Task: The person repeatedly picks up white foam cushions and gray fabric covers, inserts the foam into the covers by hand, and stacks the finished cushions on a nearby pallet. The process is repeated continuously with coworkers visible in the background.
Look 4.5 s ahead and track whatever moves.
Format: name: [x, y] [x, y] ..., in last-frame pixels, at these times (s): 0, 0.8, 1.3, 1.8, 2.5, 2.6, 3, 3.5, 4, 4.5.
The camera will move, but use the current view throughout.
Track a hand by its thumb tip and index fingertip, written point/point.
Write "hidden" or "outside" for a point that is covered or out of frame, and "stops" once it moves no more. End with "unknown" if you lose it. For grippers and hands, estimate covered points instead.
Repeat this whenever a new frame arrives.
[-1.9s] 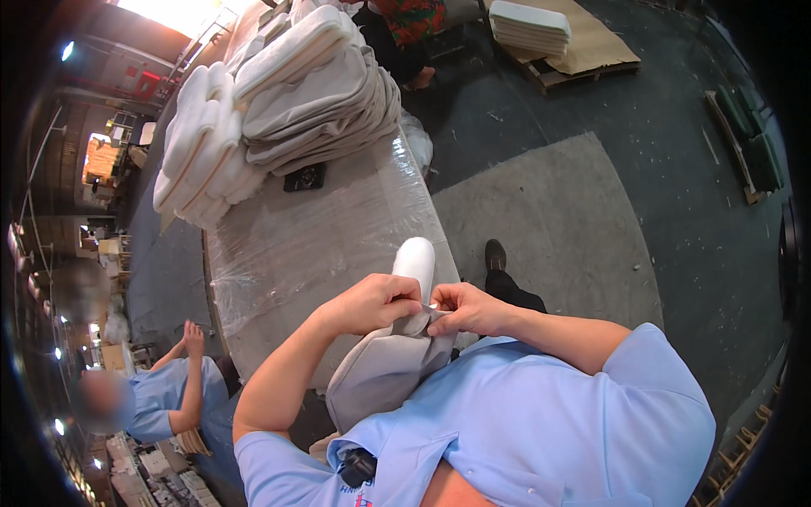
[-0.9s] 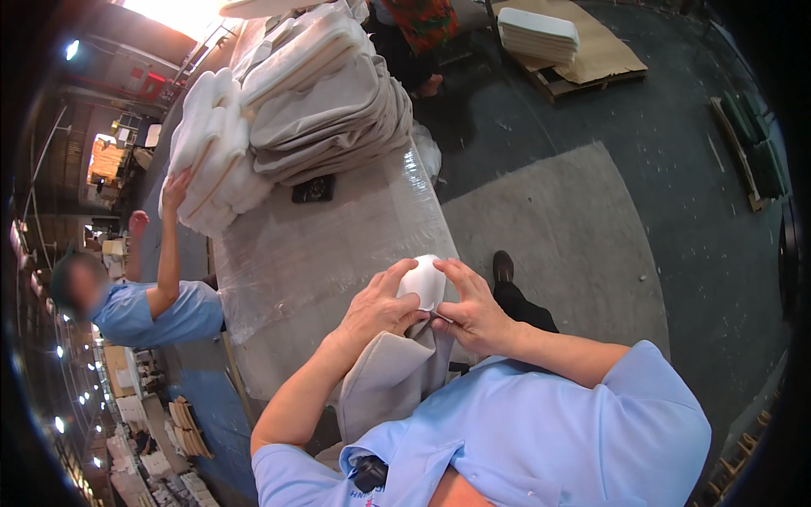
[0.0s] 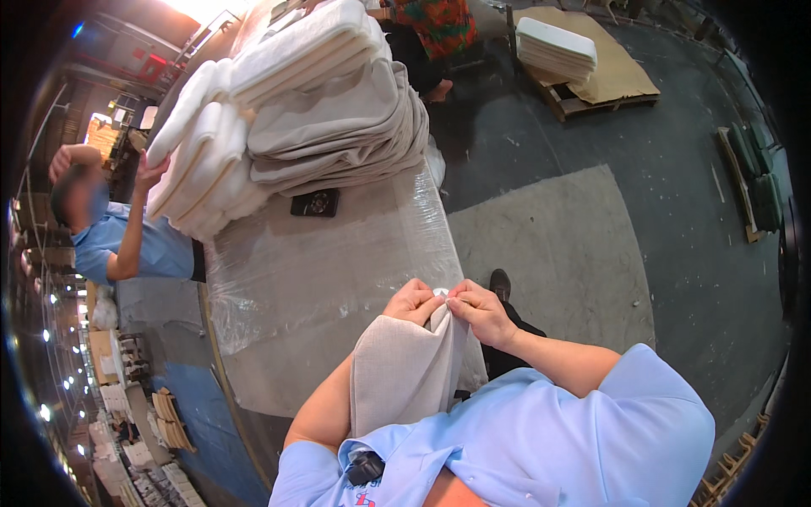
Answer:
gray fabric cushion cover: [403, 370] [436, 366] [432, 368] [443, 369] [465, 373] [461, 376] [467, 364] [463, 357] [450, 355] [429, 389]
white foam cushion insert: [438, 297] [470, 307] [479, 318] [483, 319] [480, 306] [480, 304] [478, 306] [481, 299] hidden hidden
left hand: [441, 299]/[436, 310] [471, 311]/[467, 317] [480, 309]/[475, 312] [491, 308]/[485, 308] [485, 296]/[481, 305] [471, 314]/[465, 325] [431, 329]/[430, 336] [421, 363]/[418, 371] [409, 399]/[405, 412] [391, 409]/[395, 419]
right hand: [451, 302]/[449, 315] [480, 316]/[480, 330] [488, 310]/[475, 322] [496, 301]/[476, 309] [490, 290]/[476, 303] [492, 289]/[477, 304] [490, 290]/[466, 298] [483, 290]/[467, 296] [475, 291]/[473, 287] [455, 411]/[406, 401]

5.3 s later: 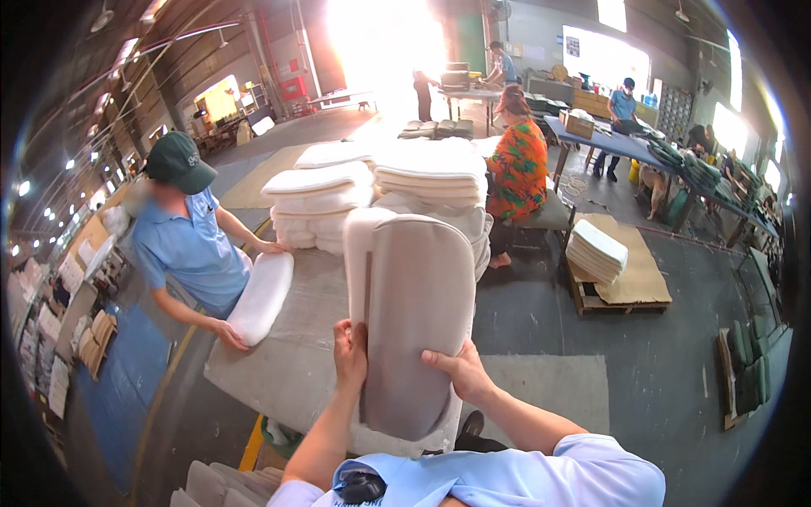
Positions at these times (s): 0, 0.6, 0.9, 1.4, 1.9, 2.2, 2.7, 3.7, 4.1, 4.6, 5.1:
gray fabric cushion cover: [412, 323] [418, 420] [418, 415] [421, 426] [453, 438] [463, 437] [459, 439] [464, 423] [464, 427] [462, 427] [450, 422]
white foam cushion insert: [374, 273] [471, 373] [474, 375] [469, 384] [465, 392] [457, 400] [461, 400] [431, 393] [426, 396] [426, 397] [465, 383]
left hand: [361, 328]/[358, 327] [404, 408]/[403, 413] [407, 404]/[409, 412] [431, 401]/[431, 410] [445, 402]/[436, 411] [453, 398]/[444, 408] [458, 393]/[450, 398] [473, 404]/[468, 399] [475, 406]/[471, 400] [473, 397]/[467, 396] [461, 389]/[457, 392]
right hand: [424, 356]/[427, 331] [430, 453]/[417, 444] [432, 449]/[419, 444] [480, 395]/[468, 398] [490, 395]/[467, 399] [485, 412]/[465, 420] [461, 419]/[455, 431] [491, 394]/[491, 398] [484, 395]/[477, 399] [484, 390]/[483, 395] [477, 378]/[475, 382]

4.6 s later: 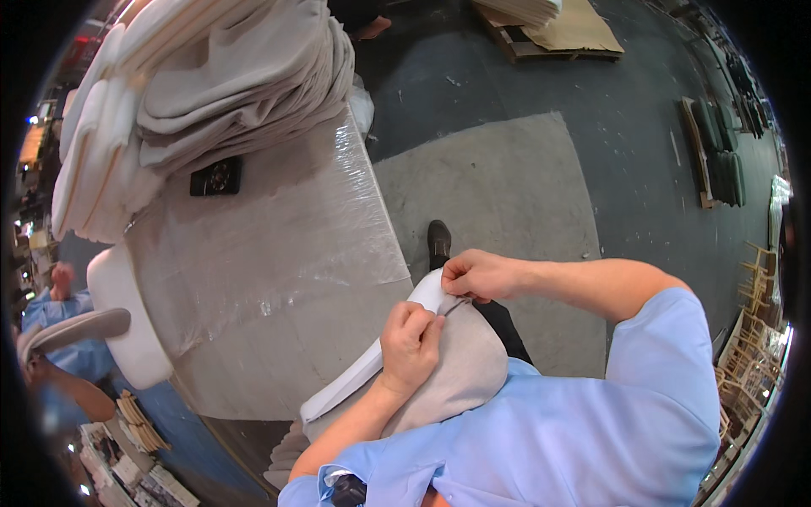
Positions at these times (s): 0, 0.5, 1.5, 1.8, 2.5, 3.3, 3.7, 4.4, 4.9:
gray fabric cushion cover: [444, 378] [424, 365] [395, 370] [410, 370] [424, 366] [428, 380] [431, 370] [434, 366] [422, 357]
white foam cushion insert: [374, 355] [415, 287] [413, 286] [424, 288] [422, 298] [432, 305] [453, 285] [326, 369] hidden
left hand: [438, 318]/[429, 322] [414, 300]/[411, 304] [391, 300]/[396, 305] [408, 296]/[404, 305] [410, 305]/[409, 305] [422, 312]/[421, 309] [450, 292]/[438, 296] [442, 282]/[433, 288] [424, 280]/[413, 282]
right hand: [448, 291]/[450, 297] [430, 271]/[428, 275] [418, 294]/[404, 310] [414, 304]/[409, 305] [452, 285]/[444, 282] [448, 307]/[454, 304] [461, 283]/[467, 292] [438, 286]/[443, 293] [431, 278]/[433, 283]

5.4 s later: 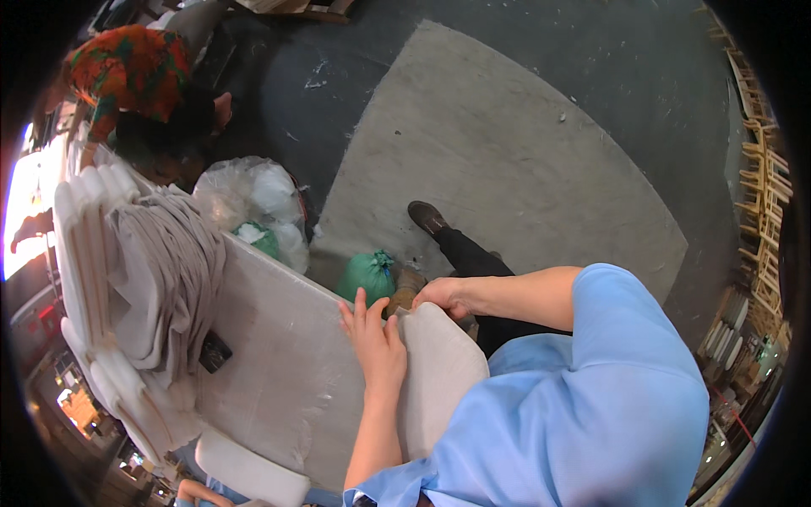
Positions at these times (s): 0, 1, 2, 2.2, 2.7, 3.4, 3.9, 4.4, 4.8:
gray fabric cushion cover: [437, 374] [439, 378] [425, 387] [416, 388] [428, 381] [438, 380] [433, 382] [440, 352] [409, 419]
left hand: [392, 316]/[390, 307] [406, 347]/[407, 328] [386, 356]/[394, 368] [387, 375]/[391, 364] [395, 374]/[398, 363] [399, 337]/[405, 319] [405, 360]/[404, 337] [413, 349]/[413, 332] [386, 451]/[378, 439]
right hand: [408, 310]/[407, 315] [414, 259]/[387, 270] [397, 257]/[375, 292] [408, 240]/[367, 280] [388, 275]/[373, 318] [420, 243]/[386, 256] [380, 266]/[372, 265] [366, 276]/[379, 278] [395, 423]/[354, 385]

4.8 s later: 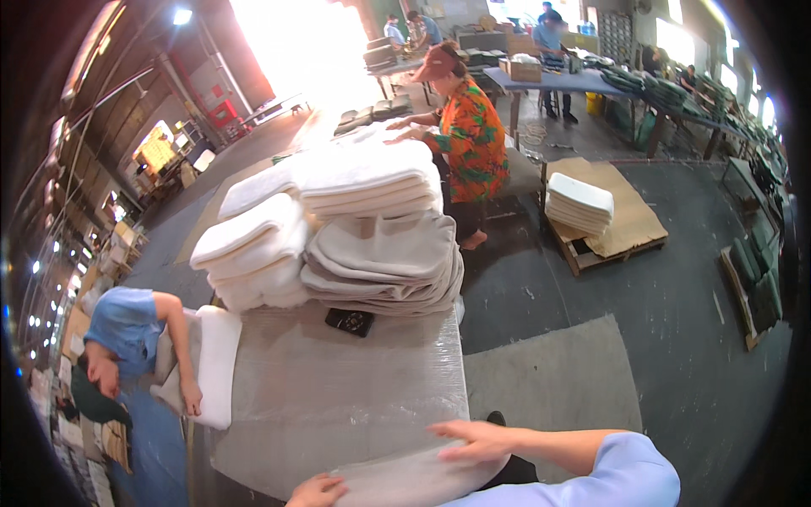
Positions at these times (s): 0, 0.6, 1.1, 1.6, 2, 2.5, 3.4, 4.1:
gray fabric cushion cover: [412, 479] [407, 479] [399, 446] [372, 452] [408, 475] [448, 471] [455, 476] [431, 480]
left hand: [347, 484]/[344, 476] [317, 475]/[324, 464] [369, 453]/[360, 442] [357, 408]/[377, 407] [400, 466]/[404, 470] [434, 464]/[424, 459] [446, 447]/[439, 450] [429, 439]/[420, 444]
right hand: [442, 457]/[431, 426] outside/[360, 497] [418, 443]/[402, 391] [402, 505]/[398, 440] outside/[427, 480] [466, 503]/[455, 491] [476, 469]/[469, 461] [481, 452]/[471, 455]

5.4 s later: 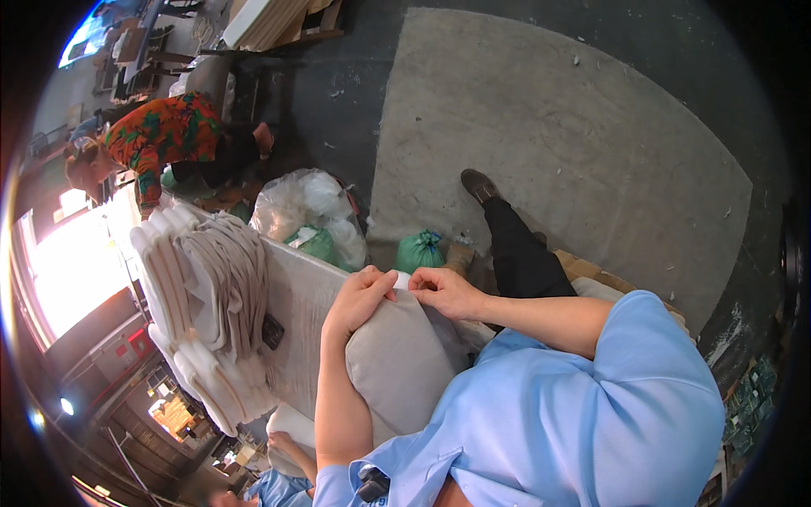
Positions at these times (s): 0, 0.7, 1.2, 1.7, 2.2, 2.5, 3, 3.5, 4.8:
gray fabric cushion cover: [399, 365] [397, 360] [399, 363] [402, 361] [427, 343] [439, 333] [467, 311] [464, 322] [451, 336]
left hand: [393, 276]/[390, 297] [409, 273]/[405, 276] [410, 294]/[404, 287] [424, 289]/[412, 289] [427, 259]/[422, 269] [421, 250]/[420, 261] [445, 238]/[442, 252] [439, 258]/[439, 272] [377, 247]/[389, 239]
right hand: [411, 294]/[412, 294] [426, 294]/[426, 298] [430, 292]/[432, 302] [428, 280]/[428, 299] [436, 255]/[434, 276] [430, 245]/[429, 264] [445, 232]/[443, 254] [437, 253]/[443, 267] [426, 237]/[431, 269]

